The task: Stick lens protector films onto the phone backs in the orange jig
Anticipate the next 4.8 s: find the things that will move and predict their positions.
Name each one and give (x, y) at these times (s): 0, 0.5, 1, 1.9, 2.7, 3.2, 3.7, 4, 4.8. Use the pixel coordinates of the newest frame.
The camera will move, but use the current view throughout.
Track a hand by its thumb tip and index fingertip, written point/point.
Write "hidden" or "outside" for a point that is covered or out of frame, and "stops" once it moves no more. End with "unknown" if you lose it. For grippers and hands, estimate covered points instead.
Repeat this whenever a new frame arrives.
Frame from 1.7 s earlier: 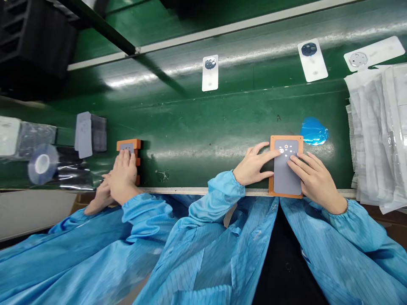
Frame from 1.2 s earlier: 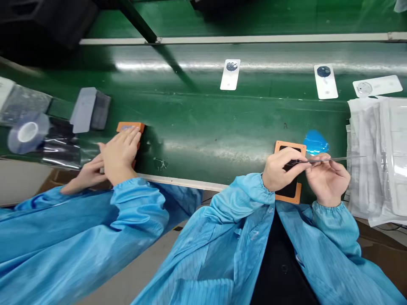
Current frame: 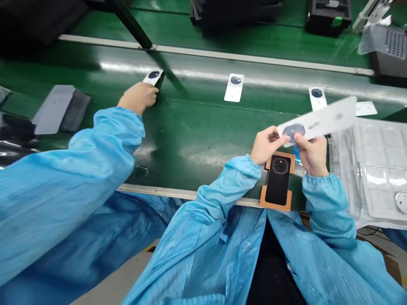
white and grey phone back: (317, 122) (288, 94) (336, 103) stops
white and grey phone back: (317, 98) (318, 92) (319, 89) (271, 124) (251, 120) (271, 129) (272, 135) stops
round lens protector film: hidden hidden hidden outside (280, 164) stops
left hand: (291, 138)/(281, 139) (279, 135)/(277, 138) (279, 131)/(279, 134) (275, 135)/(268, 134) (256, 121)/(259, 123) (278, 136)/(278, 140) (275, 139)/(281, 136) stops
right hand: (296, 132)/(302, 129) (302, 104)/(307, 102) (322, 89)/(333, 88) (397, 204)/(403, 198) (280, 172)/(277, 167) (288, 153)/(287, 153) (286, 140)/(285, 141) stops

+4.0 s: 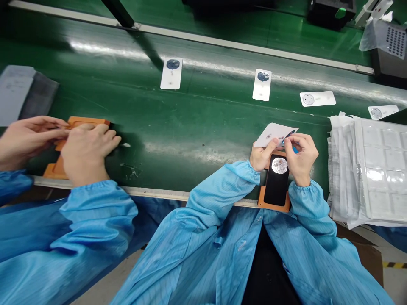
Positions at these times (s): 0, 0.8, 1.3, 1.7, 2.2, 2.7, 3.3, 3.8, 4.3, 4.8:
white and grey phone back: (276, 136) (276, 136) (280, 137) (269, 129) (282, 177) (282, 180) (277, 183) (277, 182) (321, 173) (318, 178)
left hand: (279, 139)/(282, 135) (278, 138)/(282, 136) (278, 139)/(280, 136) (270, 130)/(267, 126) (276, 181)/(284, 177) (273, 185)/(283, 180) (267, 180)/(273, 175) (262, 188)/(274, 181) (289, 177)/(283, 157) (314, 187)/(315, 187)
right hand: (288, 139)/(286, 141) (288, 140)/(286, 141) (294, 144)/(294, 145) (317, 159)/(318, 164) (297, 185)/(289, 175) (297, 188)/(288, 180) (286, 180)/(279, 166) (289, 189)/(281, 172) (323, 176)/(320, 171) (317, 173)/(309, 170)

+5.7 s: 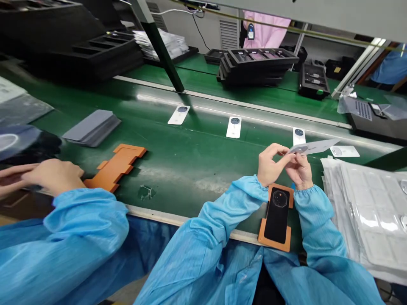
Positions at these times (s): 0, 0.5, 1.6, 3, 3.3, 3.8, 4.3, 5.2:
white and grey phone back: (312, 147) (309, 140) (294, 141) stops
white and grey phone back: (299, 136) (299, 136) hidden (280, 150) (271, 162) (257, 159) (259, 158) (276, 174)
round lens protector film: hidden hidden hidden outside (386, 220) (294, 199) (279, 198) (279, 200)
left hand: (295, 154)/(288, 155) (295, 147)/(290, 132) (266, 132)/(268, 133) (282, 168)/(281, 160) (282, 171)/(277, 166) (266, 165)/(262, 162) (267, 165)/(265, 164) (277, 176)/(281, 174)
right hand: (294, 155)/(296, 153) (302, 140)/(303, 141) unknown

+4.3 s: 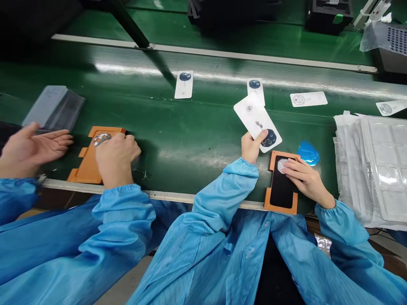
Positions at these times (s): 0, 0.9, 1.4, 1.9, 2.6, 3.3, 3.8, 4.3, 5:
white and grey phone back: (258, 123) (280, 140) (287, 143) (264, 134) (286, 180) (281, 184) (281, 184) (287, 184) (336, 175)
left hand: (268, 130)/(266, 129) (281, 142)/(285, 140) (286, 149)/(288, 142) (268, 134)/(265, 130) (279, 181)/(288, 176) (272, 177)/(279, 172) (269, 185)/(277, 178) (276, 185)/(281, 166) (328, 184)/(330, 184)
right hand: (290, 176)/(281, 172) (289, 143)/(288, 146) (293, 144)/(290, 147) (311, 151)/(313, 155) (305, 185)/(292, 178) (291, 178)/(283, 166) (293, 188)/(287, 172) (301, 190)/(291, 180) (333, 177)/(333, 175)

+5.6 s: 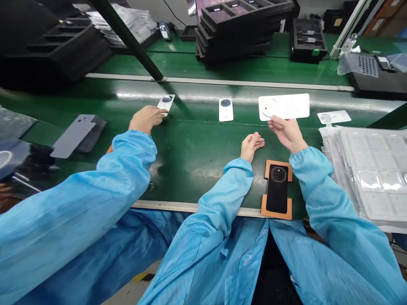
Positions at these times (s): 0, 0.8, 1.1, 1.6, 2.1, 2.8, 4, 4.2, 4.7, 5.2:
white and grey phone back: (284, 107) (268, 110) stops
white and grey phone back: (289, 115) (291, 110) (273, 121) (255, 128) (254, 134) (252, 136) (271, 145) (271, 146) (276, 148) (278, 150)
round lens protector film: hidden hidden hidden outside outside (281, 168) (278, 174) stops
left hand: (261, 131)/(260, 137) (269, 143)/(270, 144) (269, 142)/(262, 128) (264, 142)/(261, 142) (266, 143)/(259, 145) (263, 140)/(261, 144) (274, 149)/(277, 148) (274, 149)/(277, 148) (277, 152)/(282, 147) (279, 155)/(284, 146)
right hand: (266, 123)/(271, 122) (292, 115)/(299, 114) (285, 121)/(288, 123) (404, 147)/(400, 147) (405, 184)/outside (292, 175)/(284, 171) (280, 150)/(279, 152) stops

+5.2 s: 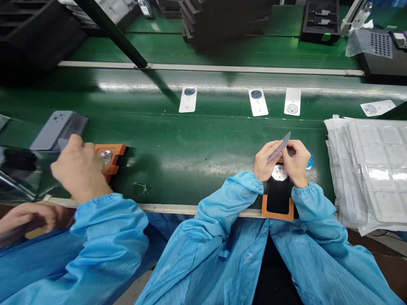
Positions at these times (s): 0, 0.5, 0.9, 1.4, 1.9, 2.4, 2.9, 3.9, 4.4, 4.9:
white and grey phone back: (279, 147) (266, 137) (280, 180) (282, 186) (279, 189) (282, 189) (322, 179) (261, 98) stops
white and grey phone back: (258, 102) (258, 102) (258, 102) (258, 102) (258, 102) (258, 102) (258, 102) (280, 103) (290, 104) (308, 86)
blue round backing film: hidden (299, 154) (306, 160) (306, 160) (306, 160) (306, 160) hidden hidden hidden hidden
left hand: (281, 153)/(286, 143) (261, 135)/(264, 137) (277, 183)/(287, 176) (270, 187)/(281, 180) (268, 189)/(276, 183) (270, 192)/(275, 176) (291, 181)/(287, 179) (259, 131)/(260, 134) (263, 136)/(265, 139) (267, 127)/(269, 125)
right hand: (284, 146)/(282, 148) (302, 153)/(303, 157) (306, 179)/(304, 173) (298, 187)/(287, 181) (288, 191)/(281, 178) (296, 197)/(282, 188) (297, 180)/(298, 177) unknown

